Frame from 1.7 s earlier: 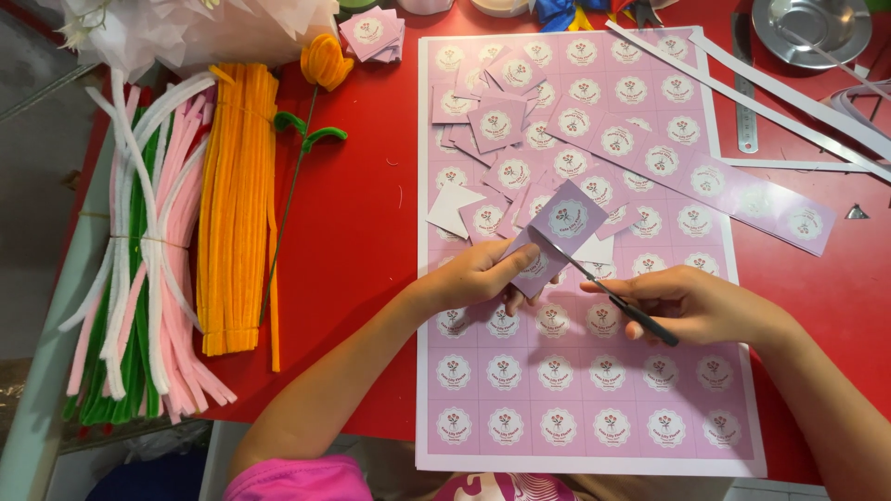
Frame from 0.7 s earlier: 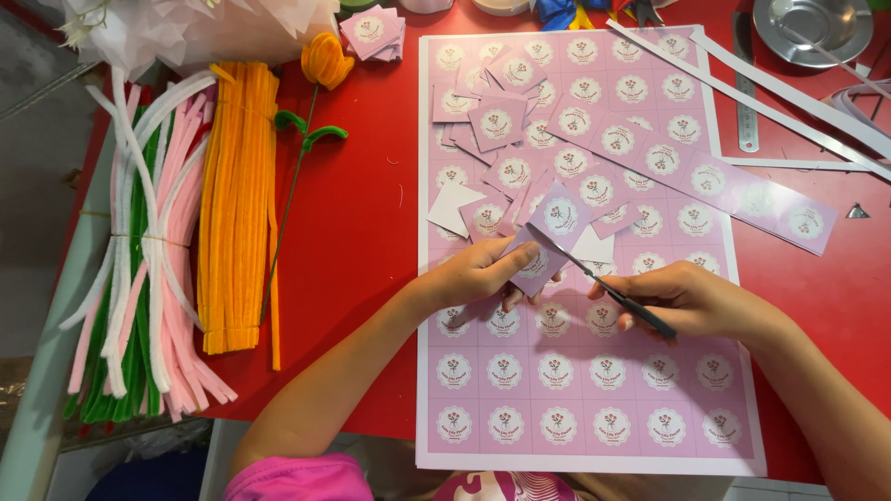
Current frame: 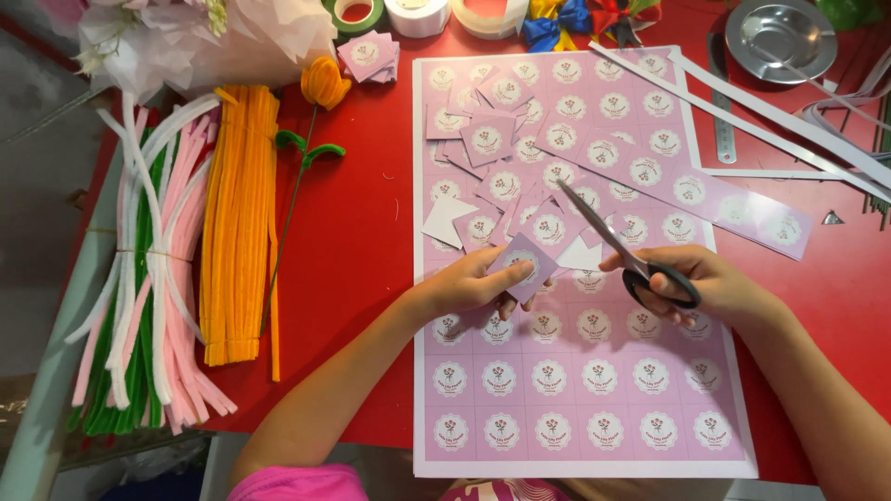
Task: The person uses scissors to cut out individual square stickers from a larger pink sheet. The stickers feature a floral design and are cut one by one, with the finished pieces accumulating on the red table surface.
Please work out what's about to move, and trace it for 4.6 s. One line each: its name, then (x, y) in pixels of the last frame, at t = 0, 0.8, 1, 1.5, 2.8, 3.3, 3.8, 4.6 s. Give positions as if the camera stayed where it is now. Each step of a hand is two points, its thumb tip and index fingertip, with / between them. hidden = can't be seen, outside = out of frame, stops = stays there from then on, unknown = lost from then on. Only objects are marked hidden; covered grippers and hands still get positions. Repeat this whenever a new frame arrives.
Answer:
black-handled scissors: (629, 260) (795, 164) (818, 163) (816, 165) (867, 153) (855, 152) (857, 153) (861, 157)
long pink sticker strip: (670, 182) (670, 182) (670, 182) (670, 182) (670, 182) (680, 193) (659, 153) (629, 171)
square pink floral sticker: (522, 266) (507, 231) hidden hidden hidden hidden hidden hidden
left hand: (531, 268)/(531, 290) (511, 241)/(514, 214) (500, 228)/(499, 176) (547, 261)/(570, 223) (604, 189)/(637, 143) (598, 190)/(619, 150) (611, 164)/(643, 107) (637, 149)/(636, 129)
right hand: (653, 282)/(604, 271) (822, 175)/(759, 168) (842, 169)/(772, 159) (846, 168)/(774, 158) outside/(829, 131) outside/(817, 131) outside/(821, 130) outside/(824, 134)

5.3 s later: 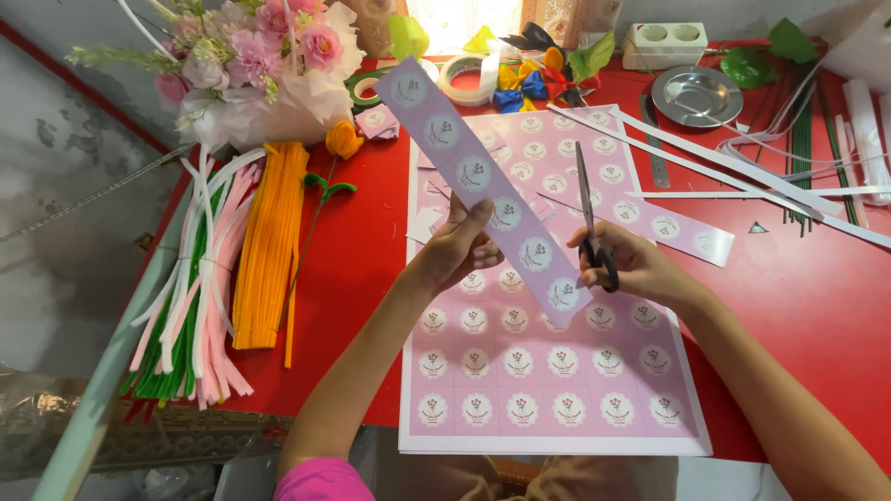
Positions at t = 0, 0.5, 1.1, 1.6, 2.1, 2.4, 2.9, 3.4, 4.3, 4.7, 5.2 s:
black-handled scissors: (590, 234) (633, 213) (613, 226) (617, 220) (634, 204) (643, 215) (580, 270) (570, 279) stops
long pink sticker strip: (487, 195) (459, 229) (490, 322) (512, 352) (476, 311) (462, 287) (467, 304) (473, 309) stops
left hand: (488, 205)/(483, 171) (479, 237)/(515, 247) (526, 324)/(541, 321) (531, 287)/(559, 294) (497, 276)/(517, 246) (470, 234)/(488, 211) (491, 247)/(515, 252) (501, 253)/(522, 266) (501, 253)/(517, 275) (501, 253)/(518, 273) (500, 255)/(520, 266)
right hand: (582, 282)/(573, 244) (621, 255)/(608, 217) (604, 270)/(596, 242) (602, 261)/(595, 234) (621, 238)/(607, 196) (620, 279)/(616, 185) (596, 296)/(558, 282) (582, 299)/(546, 291) (581, 303)/(547, 293) stops

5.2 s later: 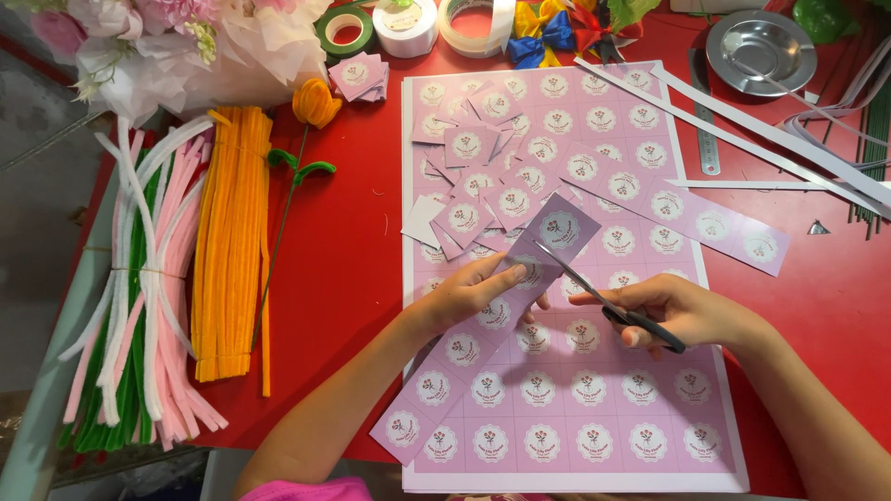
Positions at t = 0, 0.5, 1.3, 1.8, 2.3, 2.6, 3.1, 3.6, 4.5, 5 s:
black-handled scissors: (606, 302) (605, 312) (603, 324) (599, 321) stops
long pink sticker strip: (484, 328) (481, 341) (479, 353) stops
left hand: (525, 271)/(546, 281) (530, 287)/(552, 302) (532, 290)/(555, 320) (537, 289)/(550, 313) (539, 289)/(551, 318) stops
right hand: (624, 339)/(574, 302) (623, 356)/(572, 309) (617, 376)/(564, 314) (619, 354)/(555, 314) (616, 359)/(559, 314) (615, 359)/(560, 314) (613, 363)/(560, 318) (615, 368)/(564, 320) stops

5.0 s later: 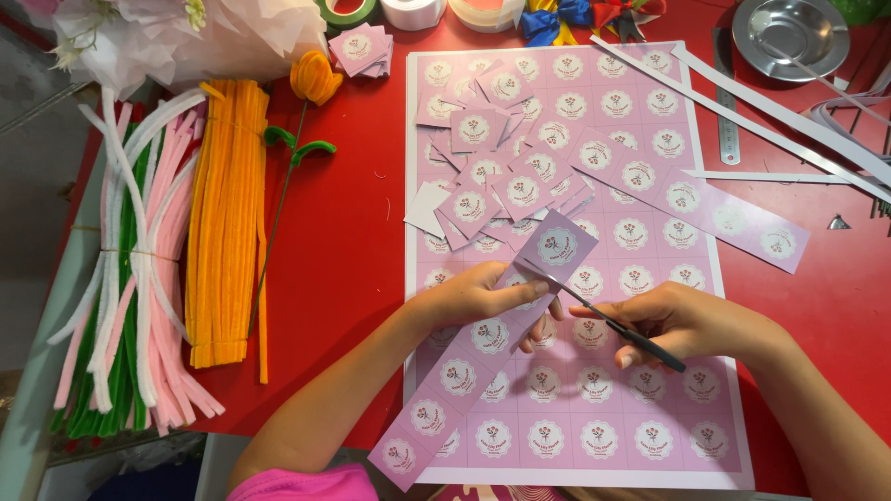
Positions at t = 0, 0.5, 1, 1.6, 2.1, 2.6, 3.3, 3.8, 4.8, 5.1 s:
right hand: (619, 366)/(571, 316) (616, 364)/(571, 317) (615, 363)/(568, 314) (614, 361)/(567, 314) (610, 362)/(568, 317) (609, 361)/(567, 317) (608, 361)/(567, 319) (606, 360)/(565, 318) (614, 367)/(577, 321) (605, 345)/(596, 339)

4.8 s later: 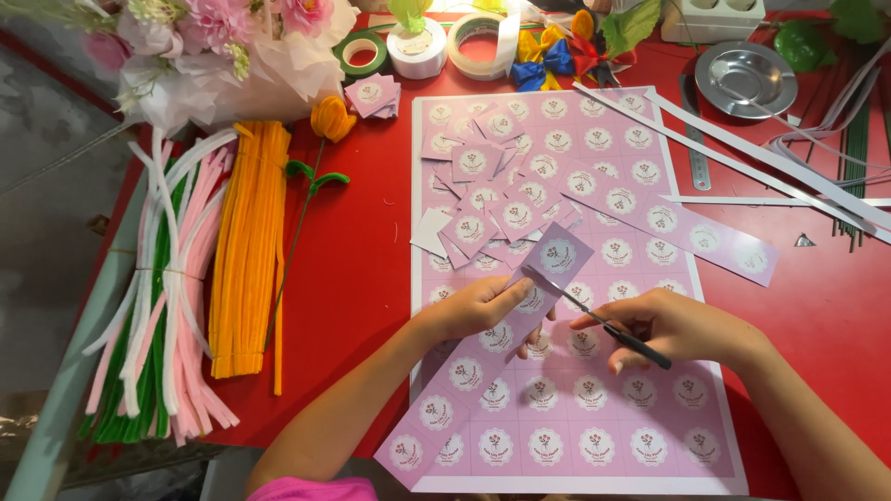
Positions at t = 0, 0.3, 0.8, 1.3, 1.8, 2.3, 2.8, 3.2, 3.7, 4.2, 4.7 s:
black-handled scissors: (604, 321) (603, 318) (598, 317) (602, 320) (597, 319) (597, 319) (601, 302) (592, 311) (637, 272) (612, 322) (606, 321)
long pink sticker strip: (483, 355) (484, 355) (482, 354) (481, 356) (484, 358) (483, 359) (472, 378) (478, 400) (488, 329) (492, 325) (498, 334)
left hand: (532, 286)/(545, 319) (533, 287)/(549, 318) (532, 286)/(547, 320) (532, 288)/(549, 323) (536, 290)/(549, 330) (537, 291)/(551, 328) (527, 313)/(539, 337) (564, 354)/(562, 368) (527, 300)/(538, 316) (530, 288)/(547, 299) (538, 298)/(556, 311)
right hand: (607, 372)/(571, 332) (597, 352)/(589, 349) (600, 344)/(584, 345) (604, 366)/(585, 345) (591, 349)/(583, 348) (598, 347)/(584, 344) (594, 337)/(590, 338) (581, 347)/(577, 341) (632, 342)/(604, 280) (628, 358)/(585, 343) (610, 351)/(577, 342)

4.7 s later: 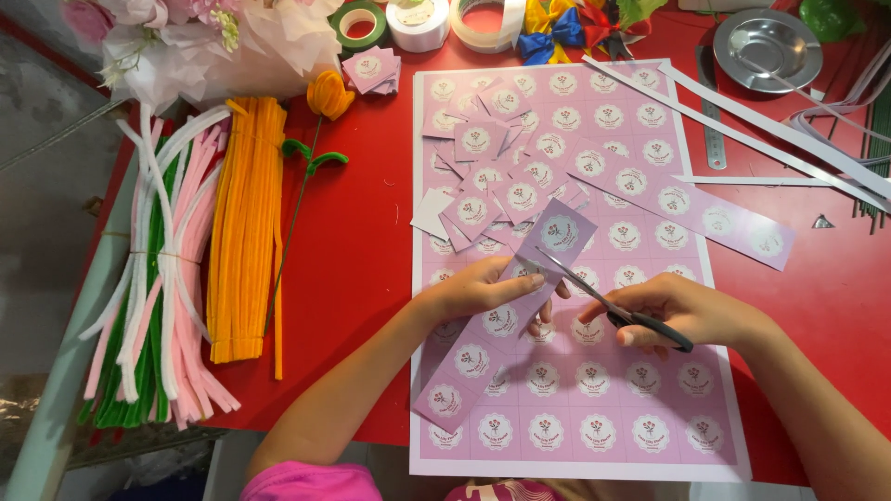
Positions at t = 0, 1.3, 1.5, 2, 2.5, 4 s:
left hand: (543, 283)/(562, 296) (543, 283)/(547, 317) (543, 284)/(547, 316) (543, 284)/(566, 297) stops

